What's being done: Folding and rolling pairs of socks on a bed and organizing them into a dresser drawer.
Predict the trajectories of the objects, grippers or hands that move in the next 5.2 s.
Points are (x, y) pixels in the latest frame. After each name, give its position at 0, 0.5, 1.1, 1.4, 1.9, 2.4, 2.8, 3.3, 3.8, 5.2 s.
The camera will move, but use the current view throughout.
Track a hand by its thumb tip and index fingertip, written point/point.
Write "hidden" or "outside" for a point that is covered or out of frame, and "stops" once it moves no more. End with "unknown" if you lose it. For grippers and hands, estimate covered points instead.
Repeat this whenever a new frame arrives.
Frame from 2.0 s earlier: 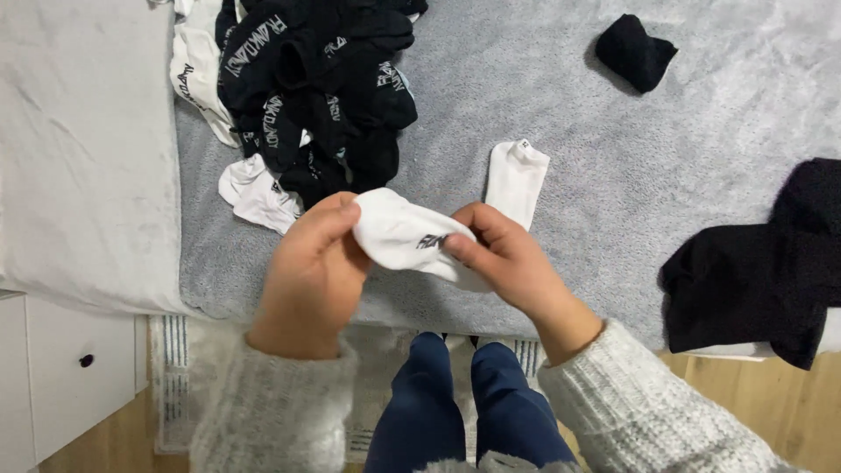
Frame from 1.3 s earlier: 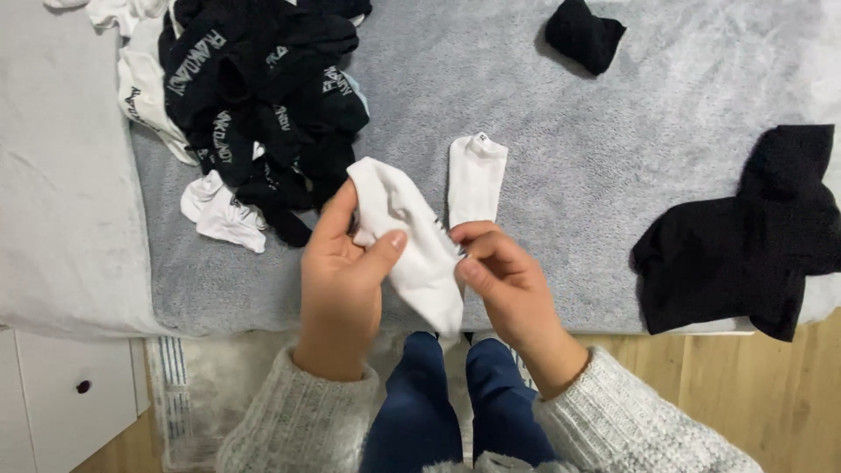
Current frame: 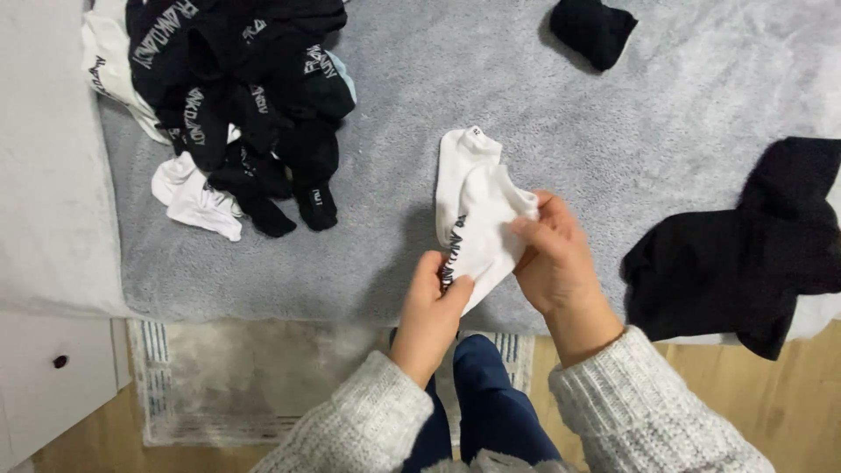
white ankle sock with black lettering: (486, 236) (476, 193) (468, 173) (468, 179) (468, 172) (467, 166) (463, 160) (463, 159) (488, 161) (524, 197)
left hand: (469, 273)/(464, 263) (451, 254)/(451, 257) (442, 232)/(451, 227) (441, 227)/(455, 213) (455, 193)/(442, 192) (450, 168)/(440, 170) (455, 168)/(443, 149) (459, 153)/(452, 172) (470, 174)/(464, 160) (510, 215)/(507, 190)
right hand: (516, 222)/(522, 205) (497, 159)/(507, 150) (483, 237)/(450, 223) (466, 235)/(451, 224) (479, 195)/(484, 192) (475, 189)/(462, 177) (476, 158)/(483, 149) (468, 179)/(473, 170) (489, 192)/(508, 165) (543, 218)/(538, 224)

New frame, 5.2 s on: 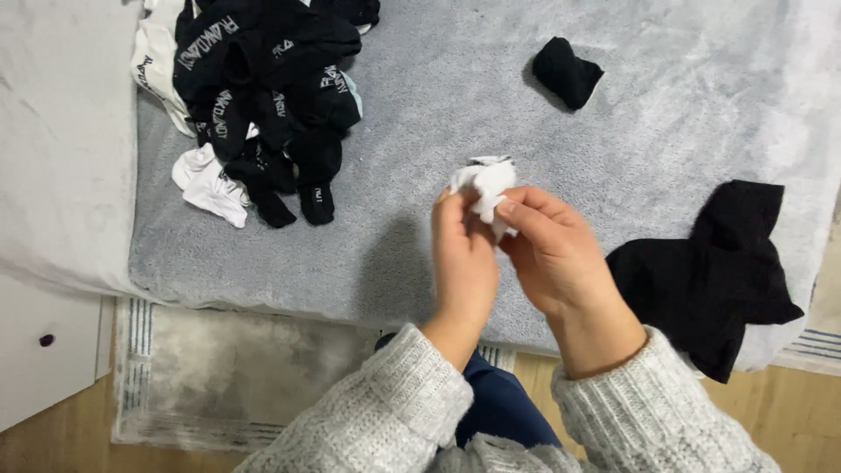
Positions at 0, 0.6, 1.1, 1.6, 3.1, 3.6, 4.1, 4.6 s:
white ankle sock with black lettering: (486, 191) (501, 224) (514, 271) (467, 247) (331, 253) (311, 236) (306, 204) (321, 181)
left hand: (476, 208)/(476, 188) (463, 185)/(461, 186) (513, 259)/(514, 253) (420, 213)/(414, 207) (279, 179)/(298, 181) (316, 223)/(323, 154) (288, 184)/(306, 174) (291, 182)/(289, 128)
right hand: (498, 204)/(494, 209) (546, 189)/(537, 189) (531, 202)/(542, 188) (465, 231)/(474, 187) (354, 241)/(376, 217) (326, 196)/(360, 169) (359, 152)/(363, 114) (330, 189)/(349, 133)

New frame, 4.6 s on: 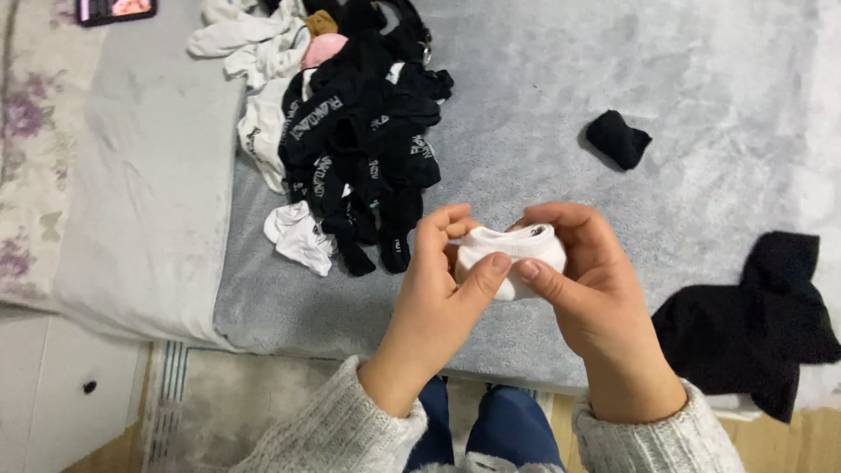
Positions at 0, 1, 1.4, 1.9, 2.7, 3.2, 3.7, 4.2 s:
white ankle sock with black lettering: (511, 258) (450, 439) outside outside outside outside outside outside
left hand: (499, 261)/(468, 211) outside/(414, 418) outside outside outside outside outside outside
right hand: (524, 265)/(533, 219) (466, 442)/(434, 369) outside outside outside outside outside outside

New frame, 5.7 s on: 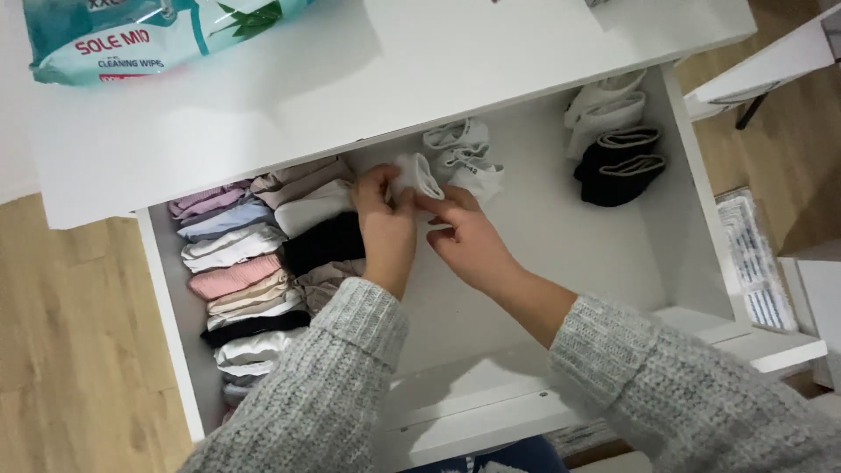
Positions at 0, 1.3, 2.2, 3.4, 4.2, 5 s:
white ankle sock with black lettering: (417, 180) (490, 221) (490, 221) hidden hidden hidden
left hand: (406, 191)/(392, 170) (502, 257)/(485, 208) outside outside outside outside
right hand: (429, 231)/(414, 196) (545, 238)/(530, 216) outside outside outside outside

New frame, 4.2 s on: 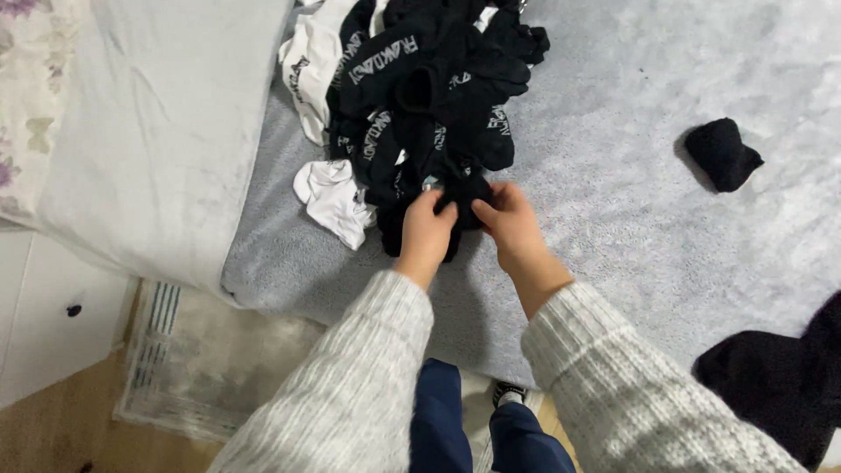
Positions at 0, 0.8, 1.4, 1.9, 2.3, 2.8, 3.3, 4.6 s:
black ankle sock: (463, 204) (605, 275) (738, 332) (753, 337) (722, 320) (721, 306) (714, 293) (583, 251)
left hand: (460, 201)/(445, 189) (596, 258)/(578, 267) (685, 318)/(689, 321) (742, 300)/(731, 303) (700, 258)/(674, 258) (670, 242)/(666, 247) (624, 210)/(624, 221) (470, 206)/(448, 192)
right hand: (472, 203)/(479, 191) (606, 280)/(606, 274) (737, 301)/(714, 309) (707, 337)/(717, 321) (694, 331)/(725, 309) (757, 319)/(770, 311) (789, 332)/(775, 323) (615, 293)/(617, 296)

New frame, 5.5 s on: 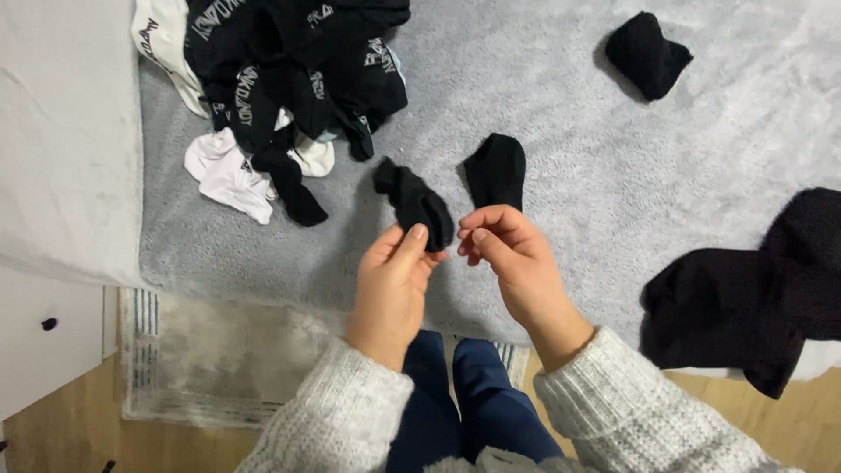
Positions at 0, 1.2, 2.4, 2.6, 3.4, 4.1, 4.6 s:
black Frank Dandy sock: (418, 204) (501, 285) (520, 296) (496, 296) (515, 299) (522, 317) (527, 302)
left hand: (428, 226)/(430, 224) (490, 274)/(482, 258) (570, 348)/(521, 281) (502, 298)/(489, 270) (502, 283)/(486, 246) (520, 314)/(501, 274) (422, 292)/(426, 274)
right hand: (474, 230)/(465, 222) (524, 291)/(528, 264) (547, 297)/(551, 305) (575, 285)/(575, 298) (594, 271)/(553, 292) (543, 305)/(540, 293) (641, 271)/(632, 292)

